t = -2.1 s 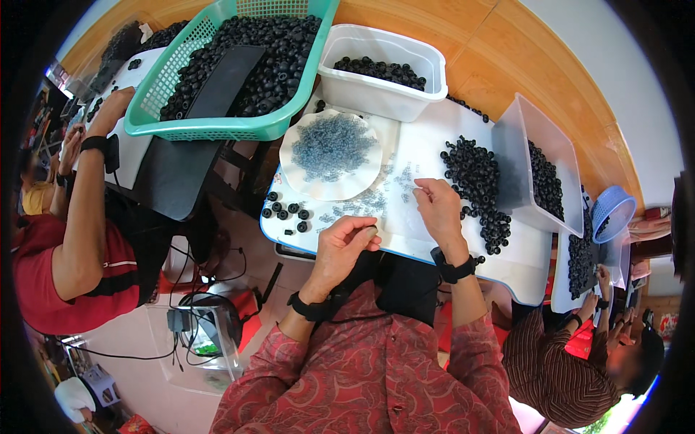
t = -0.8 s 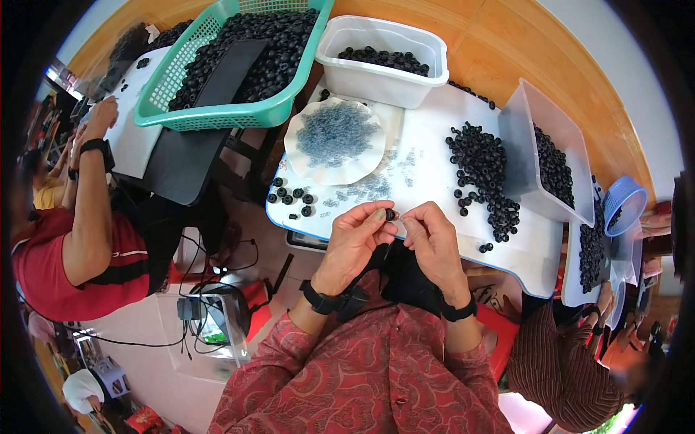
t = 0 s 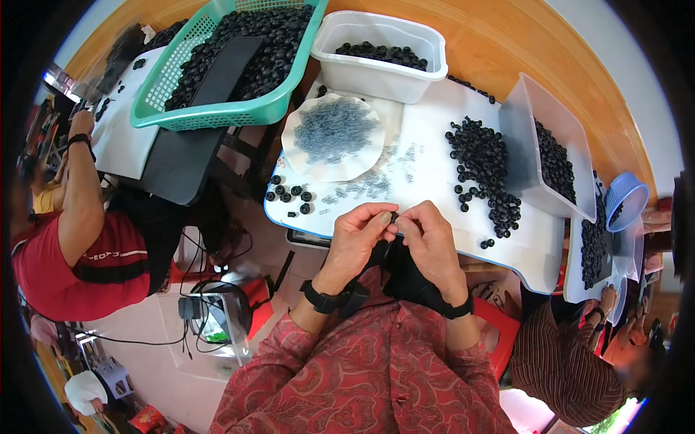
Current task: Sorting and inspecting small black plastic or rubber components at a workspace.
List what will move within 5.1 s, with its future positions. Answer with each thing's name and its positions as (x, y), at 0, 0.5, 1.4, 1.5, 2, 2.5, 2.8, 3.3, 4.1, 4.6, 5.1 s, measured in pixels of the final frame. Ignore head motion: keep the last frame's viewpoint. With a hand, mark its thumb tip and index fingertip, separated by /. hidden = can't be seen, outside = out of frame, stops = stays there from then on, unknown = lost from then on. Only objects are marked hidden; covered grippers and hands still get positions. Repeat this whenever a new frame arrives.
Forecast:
black round plastic cap: (393, 217) (397, 219) (395, 223) (395, 223) (408, 226) (413, 229) (415, 233) (409, 229) stops
tiny translucent blue insert: hidden hidden (395, 224) (395, 224) (404, 226) (413, 229) (414, 233) hidden hidden (411, 227) (411, 228)
left hand: (385, 216)/(394, 206) (390, 216)/(401, 210) (384, 219)/(398, 211) (383, 218)/(398, 211) (398, 226)/(412, 215) (405, 237)/(415, 220) (407, 243)/(414, 223) (404, 235)/(412, 220) (386, 213)/(413, 215) (398, 226)/(413, 214) (398, 227)/(413, 216)
right hand: (403, 220)/(406, 221) (407, 226)/(411, 226) (410, 231)/(412, 228) (410, 230)/(413, 228) (417, 227)/(416, 222) (423, 227)/(419, 225) stops

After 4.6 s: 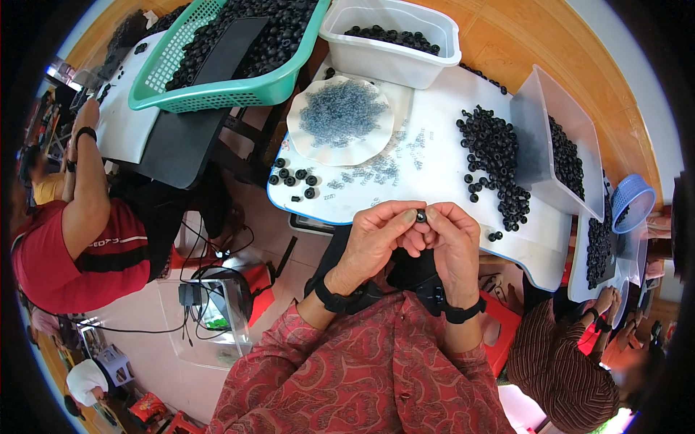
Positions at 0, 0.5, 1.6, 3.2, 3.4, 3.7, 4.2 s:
black round plastic cap: (420, 215) (421, 217) (416, 219) (400, 204) stops
left hand: (407, 214)/(423, 203) (407, 215)/(422, 204) (404, 214)/(423, 208) (392, 200)/(405, 195) stops
right hand: (434, 209)/(427, 213) (436, 213)/(427, 213) (431, 220)/(426, 218) (497, 185)/(493, 176) (493, 176)/(490, 173) (487, 168)/(485, 167) (482, 173)/(483, 170)

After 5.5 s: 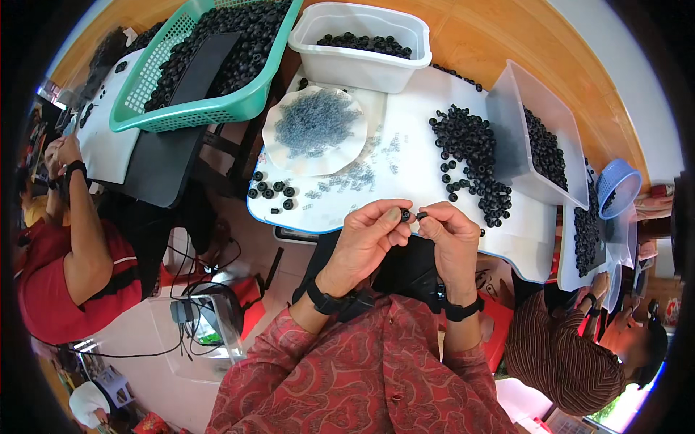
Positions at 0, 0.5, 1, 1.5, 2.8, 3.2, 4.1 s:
small black plastic plug: (421, 216) (413, 216) (410, 217) (409, 221) (405, 222) (404, 223) hidden
left hand: (393, 211)/(408, 203) (392, 214)/(405, 203) (392, 216)/(403, 205) (394, 221)/(403, 211) (388, 220)/(400, 212) (389, 222)/(399, 213) (398, 196)/(400, 192)
right hand: (423, 221)/(424, 212) (413, 223)/(416, 216) (411, 224)/(413, 217) (409, 228)/(413, 222) (411, 227)/(412, 217) (409, 229)/(410, 220) (409, 205)/(407, 200)

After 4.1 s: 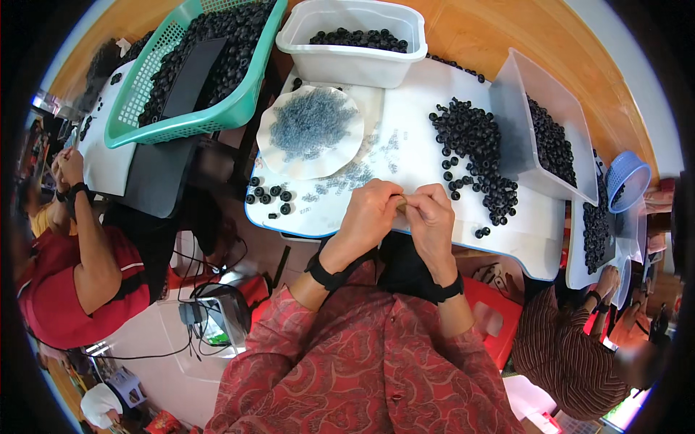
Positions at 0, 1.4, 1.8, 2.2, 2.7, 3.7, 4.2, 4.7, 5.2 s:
left hand: (398, 196)/(400, 191) (407, 230)/(409, 216) (405, 226)/(408, 211) (402, 202)/(405, 193) (399, 203)/(405, 194) (400, 213)/(401, 201) (401, 205)/(407, 199) (399, 201)/(405, 191) (395, 201)/(400, 186)
right hand: (410, 204)/(407, 200) (364, 226)/(371, 192) (377, 215)/(377, 193) (419, 202)/(421, 195) (420, 192)/(418, 186) (395, 182)/(383, 184) (426, 192)/(422, 188) (426, 193)/(425, 186) (410, 203)/(410, 193)

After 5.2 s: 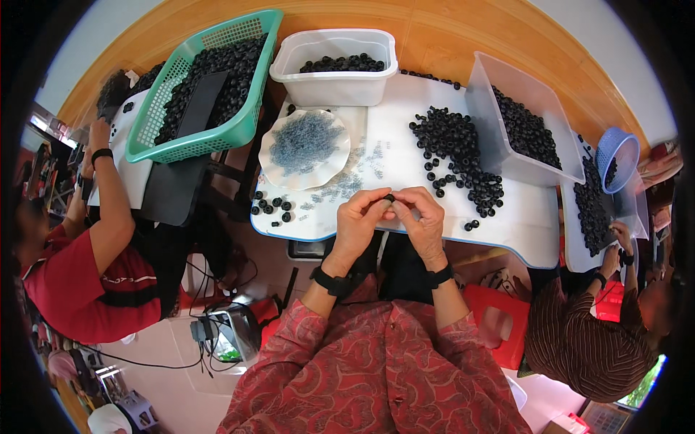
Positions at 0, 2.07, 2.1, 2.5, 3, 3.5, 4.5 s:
black round plastic cap: (390, 197) (395, 199) (394, 199) (395, 199) (392, 203) (401, 230) (378, 245)
left hand: (384, 204)/(388, 191) (383, 190)/(393, 207) (383, 190)/(393, 207) (380, 189)/(394, 207) (393, 209)/(394, 195) (404, 240)/(402, 221) (381, 252)/(379, 235)
right hand: (397, 204)/(396, 194) (403, 202)/(399, 193) (404, 202)/(399, 193) (405, 201)/(400, 194) (401, 204)/(400, 200) (400, 202)/(401, 202) (388, 242)/(389, 238)

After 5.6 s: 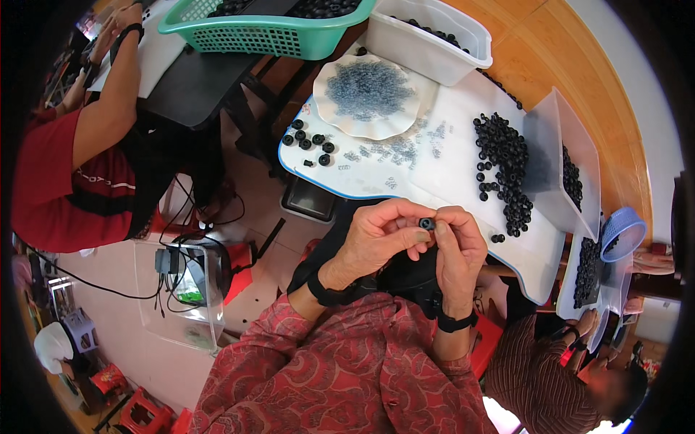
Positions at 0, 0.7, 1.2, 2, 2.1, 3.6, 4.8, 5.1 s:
black round plastic cap: (427, 224) (411, 202) (305, 156) stops
left hand: (421, 232)/(431, 214) (409, 212)/(411, 192) (313, 164)/(301, 151) (437, 237)/(438, 215) (439, 238)/(439, 216) (446, 259)/(443, 252) (455, 270)/(462, 239) (455, 273)/(460, 251)
right hand: (440, 224)/(439, 218) (469, 220)/(453, 191) (464, 218)/(444, 196) (517, 256)/(482, 186) (521, 254)/(483, 186) (529, 225)/(489, 184) (518, 209)/(504, 188) (517, 211)/(501, 189)

